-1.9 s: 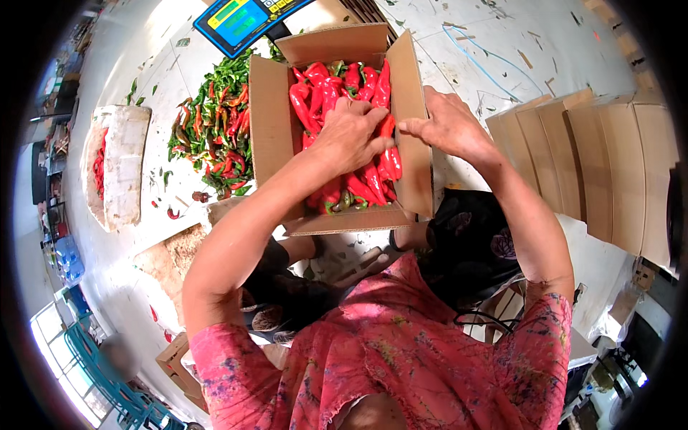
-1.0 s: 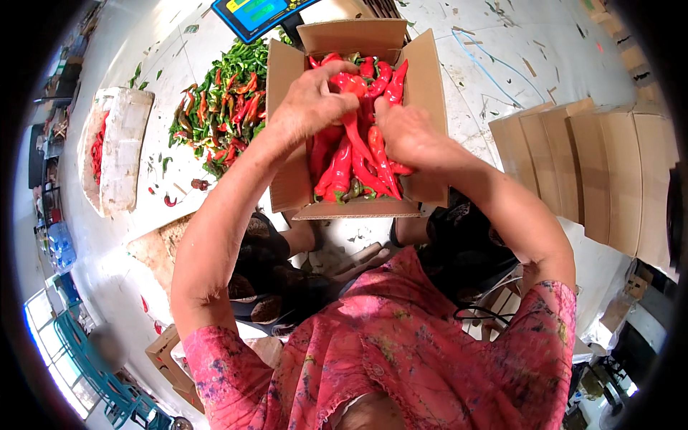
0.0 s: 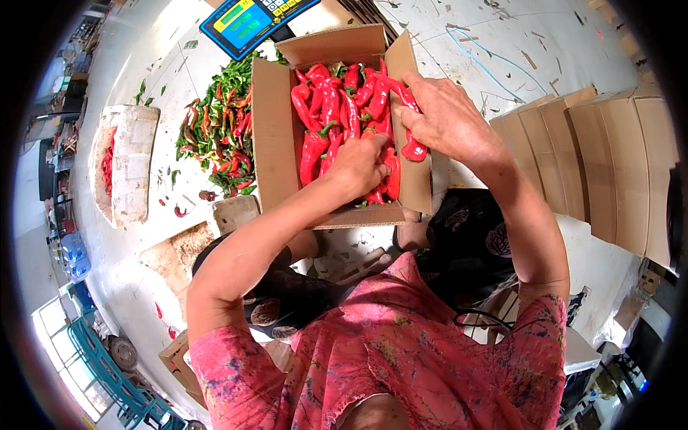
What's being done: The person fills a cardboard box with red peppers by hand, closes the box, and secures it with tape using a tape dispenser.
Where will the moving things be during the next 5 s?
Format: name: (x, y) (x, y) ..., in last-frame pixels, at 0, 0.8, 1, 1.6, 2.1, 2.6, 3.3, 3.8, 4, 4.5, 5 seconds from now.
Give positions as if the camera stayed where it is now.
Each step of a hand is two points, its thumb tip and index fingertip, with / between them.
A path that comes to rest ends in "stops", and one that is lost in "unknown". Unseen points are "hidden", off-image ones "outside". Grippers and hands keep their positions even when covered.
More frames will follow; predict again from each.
curved red pepper: (410, 114) (387, 132) (387, 132) hidden hidden hidden hidden hidden hidden hidden hidden
left hand: (382, 166)/(385, 139) (388, 156)/(377, 143) (385, 149)/(375, 135) (368, 121)/(374, 106) (385, 105)/(383, 108) (305, 96)/(304, 84) (371, 103)/(360, 69) (373, 116)/(362, 82) (361, 107)/(349, 77) (340, 64)/(341, 36) (371, 114)/(350, 81)
right hand: (401, 108)/(412, 91) (399, 110)/(414, 111) (408, 138)/(400, 123) (394, 161)/(386, 142) (389, 178)/(380, 158) (383, 172)/(372, 145) (368, 179)/(363, 129) (377, 187)/(371, 141) (372, 180)/(367, 129) (365, 230)/(369, 220) (362, 168)/(379, 145)

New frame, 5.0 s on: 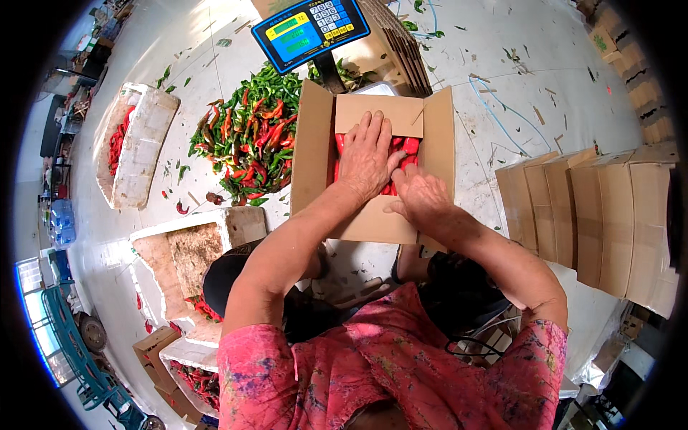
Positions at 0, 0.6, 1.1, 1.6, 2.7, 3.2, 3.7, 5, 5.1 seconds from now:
yellow tape dispenser: hidden hidden hidden hidden hidden (466, 227) (459, 248) (469, 143) (447, 140)
left hand: (400, 153)/(387, 120) (384, 147)/(382, 120) (374, 97)/(358, 81) (396, 121)/(387, 90) (391, 108)/(387, 92) (391, 108)/(389, 98) (392, 100)/(384, 98) (444, 124)/(433, 135) (417, 119)/(411, 138)
right hand: (385, 203)/(404, 184) (385, 188)/(405, 171) (386, 190)/(408, 169) (384, 193)/(402, 170) (381, 160)/(402, 100) (393, 153)/(416, 98) (469, 256)/(472, 247) (448, 171)/(476, 137) (441, 168)/(463, 135)

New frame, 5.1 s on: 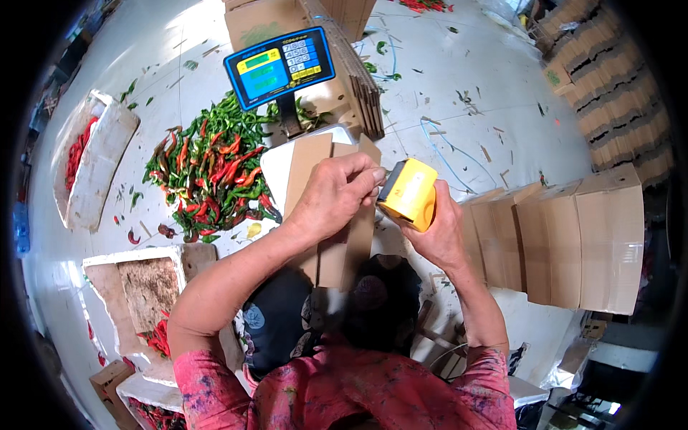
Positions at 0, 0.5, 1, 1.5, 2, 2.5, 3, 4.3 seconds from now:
cardboard box with green print: (328, 213) (328, 213) (328, 213) (332, 214) (326, 201) (334, 207) (336, 210) (351, 213)
yellow tape dispenser: (409, 195) (343, 201) (333, 206) (344, 209) (343, 213) (339, 211) (344, 210) (415, 227)
left hand: (381, 174)/(373, 190) (250, 180)/(251, 186) (259, 196)/(258, 212) (296, 211)/(294, 215) (293, 170)/(290, 160) (356, 161)/(344, 144) (355, 148)/(342, 149) (317, 191)/(326, 199)
right hand: (398, 216)/(420, 185) (374, 220)/(375, 192) (370, 220)/(364, 193) (373, 224)/(368, 194) (372, 224)/(366, 197) (368, 224)/(365, 202) (372, 220)/(364, 198) (424, 239)/(426, 216)

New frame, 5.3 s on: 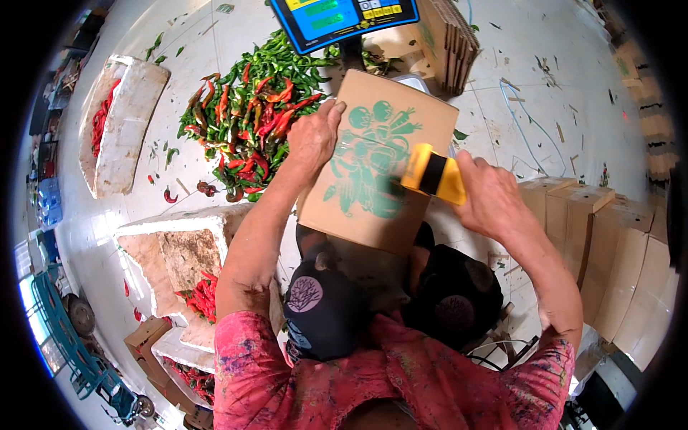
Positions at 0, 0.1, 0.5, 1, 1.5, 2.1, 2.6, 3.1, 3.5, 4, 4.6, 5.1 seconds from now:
cardboard box with green print: (374, 161) (378, 161) (370, 166) (412, 180) (393, 165) (369, 162) (355, 161) (360, 162) (402, 168) (423, 183) (414, 140) (443, 197)
yellow tape dispenser: (433, 175) (462, 188) (443, 192) (464, 198) (384, 157) (457, 193) (457, 211) (431, 189) (474, 205) (509, 204) (508, 209) (489, 250)
left hand: (340, 109)/(333, 103) (341, 107)/(335, 101) (319, 113)/(337, 122) (355, 127)/(376, 144) (382, 96)/(372, 93) (350, 97)/(337, 98) (334, 94)/(324, 103) (337, 93)/(331, 99) (393, 107)/(377, 96) (394, 130)/(371, 122) (310, 117)/(337, 103) (431, 206)/(439, 152)
right hand: (462, 193)/(462, 169) (480, 206)/(485, 184) (451, 206)/(457, 179) (482, 223)/(493, 196) (418, 180)/(422, 153) (467, 211)/(481, 193) (464, 225)/(474, 207) (437, 197)/(440, 190) (471, 207)/(476, 193) (515, 199)/(504, 192) (512, 242)/(504, 178) (487, 277)/(490, 224)

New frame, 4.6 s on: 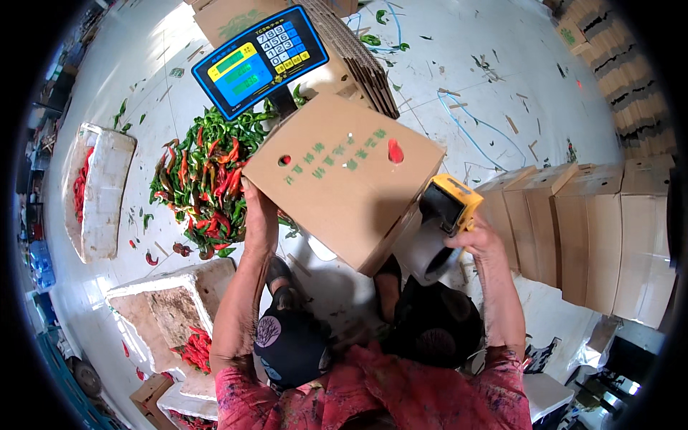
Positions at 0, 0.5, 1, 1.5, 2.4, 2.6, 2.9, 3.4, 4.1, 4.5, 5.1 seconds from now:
cardboard box with green print: (344, 177) (368, 226) (370, 235) (367, 235) stops
yellow tape dispenser: (443, 220) (442, 263) (457, 255) (460, 247) (455, 263) stops
left hand: (238, 180)/(265, 160) (349, 238)/(339, 189) (420, 260)/(430, 251) (417, 258)/(429, 249) (484, 416)/(512, 402) outside/(527, 429) outside/(525, 429) outside outside outside outside
right hand: (454, 251)/(435, 191) (446, 290)/(437, 238) (459, 286)/(452, 238) (458, 270)/(456, 236) (455, 236)/(453, 219) (366, 395)/(356, 372) (345, 418)/(348, 394) (333, 422)/(336, 402) outside outside outside

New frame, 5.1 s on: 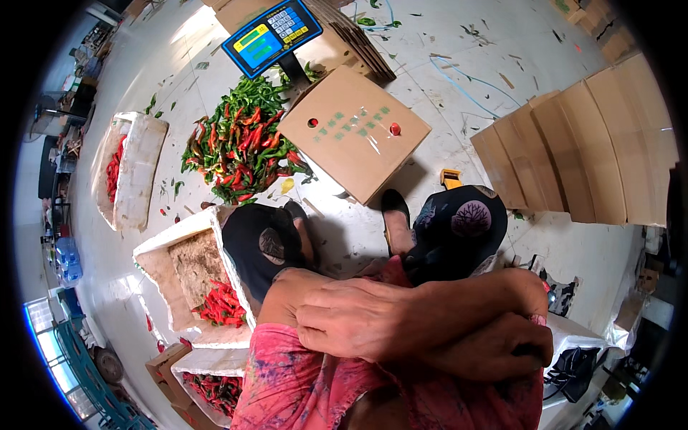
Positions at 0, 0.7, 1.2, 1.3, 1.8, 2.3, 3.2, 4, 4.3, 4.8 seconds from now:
cardboard box with green print: (355, 132) (355, 132) (356, 142) (347, 139) (352, 127) (332, 127) (333, 115) stops
left hand: (539, 365)/(538, 363) (510, 326)/(516, 305) (272, 135)/(295, 127) (270, 124)/(296, 115) (296, 100)/(318, 104) (289, 117)/(303, 119) (358, 149)/(360, 134) (357, 147)/(361, 137) (359, 146)/(363, 135) (345, 151)/(358, 139)
right hand: (331, 343)/(316, 335) (407, 178)/(410, 172) (390, 100)/(377, 116) (379, 97)/(365, 112) (379, 106)/(373, 104) (362, 123)/(369, 102) (354, 98)/(373, 81) (352, 103)/(376, 83) stops

